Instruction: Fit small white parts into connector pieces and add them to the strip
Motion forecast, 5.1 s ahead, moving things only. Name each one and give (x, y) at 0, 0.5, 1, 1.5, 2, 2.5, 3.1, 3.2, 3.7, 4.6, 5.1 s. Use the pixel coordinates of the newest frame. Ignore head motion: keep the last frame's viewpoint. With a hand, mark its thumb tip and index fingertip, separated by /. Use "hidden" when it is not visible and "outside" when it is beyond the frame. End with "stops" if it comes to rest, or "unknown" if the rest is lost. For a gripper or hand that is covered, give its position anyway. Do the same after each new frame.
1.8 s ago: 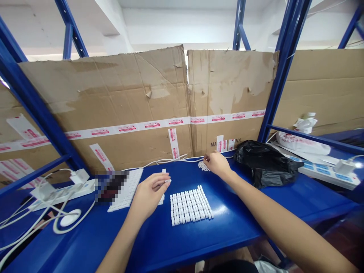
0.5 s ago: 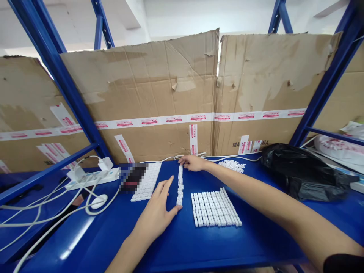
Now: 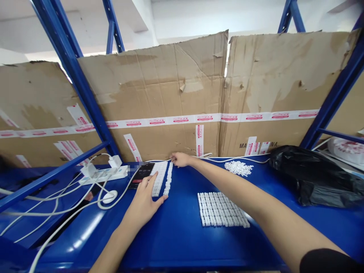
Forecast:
left hand: (165, 192)/(160, 171) (160, 192)/(156, 172) (154, 197)/(154, 182) (155, 194)/(157, 184) (156, 194)/(158, 184) (155, 194)/(157, 184) (168, 196)/(170, 189) (177, 192)/(180, 188) (201, 170)/(205, 172) (142, 168)/(147, 163) (156, 162)/(164, 155)
right hand: (175, 164)/(170, 161) (171, 164)/(167, 160) (169, 163)/(170, 161) (164, 168)/(164, 167) (162, 173)/(162, 172) (166, 166)/(168, 166) (172, 161)/(173, 163) (181, 164)/(181, 166) (221, 185)/(219, 186) (217, 178)/(217, 183) (222, 184)/(221, 188)

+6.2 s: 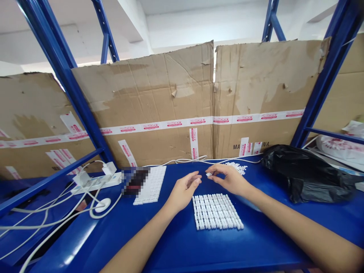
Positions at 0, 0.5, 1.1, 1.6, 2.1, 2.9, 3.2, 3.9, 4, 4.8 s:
white connector piece: (209, 174) (199, 176) (204, 184) (201, 180) (200, 181) (191, 183) (187, 179) stops
white connector piece: hidden hidden hidden hidden hidden hidden hidden (208, 177) (205, 173) (200, 176)
left hand: (200, 180)/(201, 173) (199, 177)/(198, 174) (204, 184)/(201, 181) (202, 184)/(201, 175) (203, 185)/(204, 177) (193, 182)/(195, 182) (186, 177)/(190, 178) (195, 177)/(198, 177) (198, 178)/(200, 176) (199, 177)/(199, 175)
right hand: (210, 177)/(206, 175) (205, 179)/(199, 178) (213, 168)/(210, 168) (211, 172)/(209, 176) (204, 182)/(204, 189) (223, 167)/(221, 167) (206, 192)/(201, 193) (208, 177)/(207, 177) (206, 176)/(204, 173) (204, 178)/(200, 175)

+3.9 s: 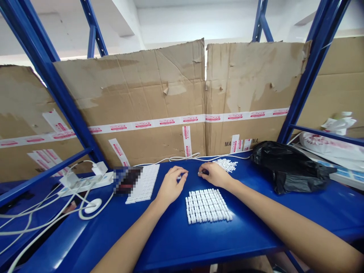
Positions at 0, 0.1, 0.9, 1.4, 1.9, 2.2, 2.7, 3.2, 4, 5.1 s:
white connector piece: (200, 174) (197, 170) (192, 173) (194, 177) (191, 175) (193, 178) (186, 170) (181, 177) (181, 179) hidden
left hand: (187, 174)/(190, 174) (190, 175)/(192, 173) (191, 174)/(191, 172) (194, 178)/(192, 174) (193, 178)/(191, 169) (195, 181)/(194, 175) (189, 174)/(188, 170) (180, 181)/(182, 182) (182, 179)/(182, 170) (186, 187)/(188, 186)
right hand: (200, 174)/(199, 174) (199, 173)/(196, 170) (196, 174)/(192, 172) (210, 161)/(207, 160) (196, 174)/(196, 179) (198, 178)/(196, 182) (213, 164)/(214, 168) (213, 163)/(216, 168) (211, 165)/(214, 170) (205, 174)/(205, 176)

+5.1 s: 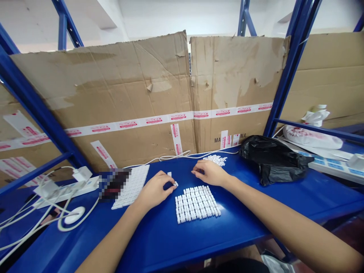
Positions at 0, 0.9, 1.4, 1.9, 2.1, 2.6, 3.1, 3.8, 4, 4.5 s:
white connector piece: (176, 184) (180, 174) (185, 175) (179, 168) (181, 171) (186, 181) (170, 182) (169, 180) (170, 179) hidden
left hand: (174, 187)/(177, 185) (180, 178)/(183, 168) (183, 180)/(188, 170) (178, 169)/(173, 160) (179, 171)/(175, 162) (183, 177)/(183, 169) (170, 180)/(169, 178) (170, 180)/(167, 174) (170, 179)/(168, 174) (170, 176)/(169, 171)
right hand: (194, 172)/(194, 174) (184, 176)/(186, 183) (187, 176)/(191, 182) (202, 159)/(202, 161) (188, 170)/(181, 161) (190, 164)/(186, 163) (206, 157)/(208, 156) (201, 161)/(201, 161) (194, 172)/(191, 171) (187, 183)/(183, 183)

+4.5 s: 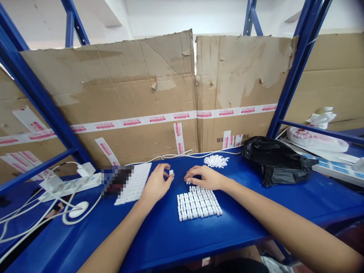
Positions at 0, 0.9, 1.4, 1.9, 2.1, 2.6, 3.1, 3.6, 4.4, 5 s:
white connector piece: (188, 182) (182, 172) (183, 174) (179, 172) (181, 173) (178, 169) (171, 183) (172, 180) stops
left hand: (172, 174)/(171, 169) (183, 173)/(185, 167) (184, 175)/(183, 172) (182, 175)/(179, 169) (182, 176)/(181, 170) (182, 173)/(180, 167) (172, 183)/(169, 177) (174, 180)/(168, 168) (165, 162)/(166, 160) (164, 159)/(167, 157)
right hand: (189, 182)/(185, 182) (187, 175)/(184, 173) (188, 174)/(183, 177) (200, 161)/(199, 164) (186, 173)/(185, 177) (197, 166)/(198, 171) (208, 159)/(210, 163) (202, 164)/(204, 170) (198, 165)/(199, 171) (194, 173)/(193, 174)

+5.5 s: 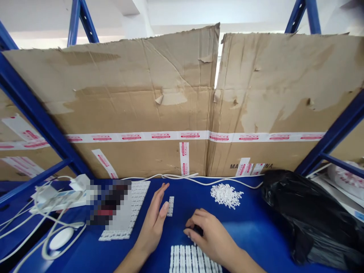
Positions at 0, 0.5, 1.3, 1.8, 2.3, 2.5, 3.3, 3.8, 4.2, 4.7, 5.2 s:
white connector piece: (188, 235) (188, 228) (187, 218) (179, 213) (185, 221) (186, 228) (194, 234) (166, 214) (167, 229) (169, 223) (170, 219)
left hand: (166, 202)/(167, 185) (173, 211)/(174, 192) (186, 223)/(191, 215) (183, 220)/(185, 210) (187, 227)/(190, 220) (187, 227)/(191, 227) (190, 232)/(195, 235) (171, 221)/(169, 214) (170, 234)/(165, 234) (171, 227)/(166, 228) (172, 220)/(165, 226)
right hand: (187, 232)/(187, 232) (189, 224)/(189, 225) (191, 222)/(189, 217) (219, 195)/(215, 194) (193, 230)/(186, 222) (192, 235)/(184, 229) (200, 219)/(193, 216) (230, 194)/(228, 193) (228, 200)/(224, 198) (225, 203)/(220, 203) (208, 242)/(195, 240)

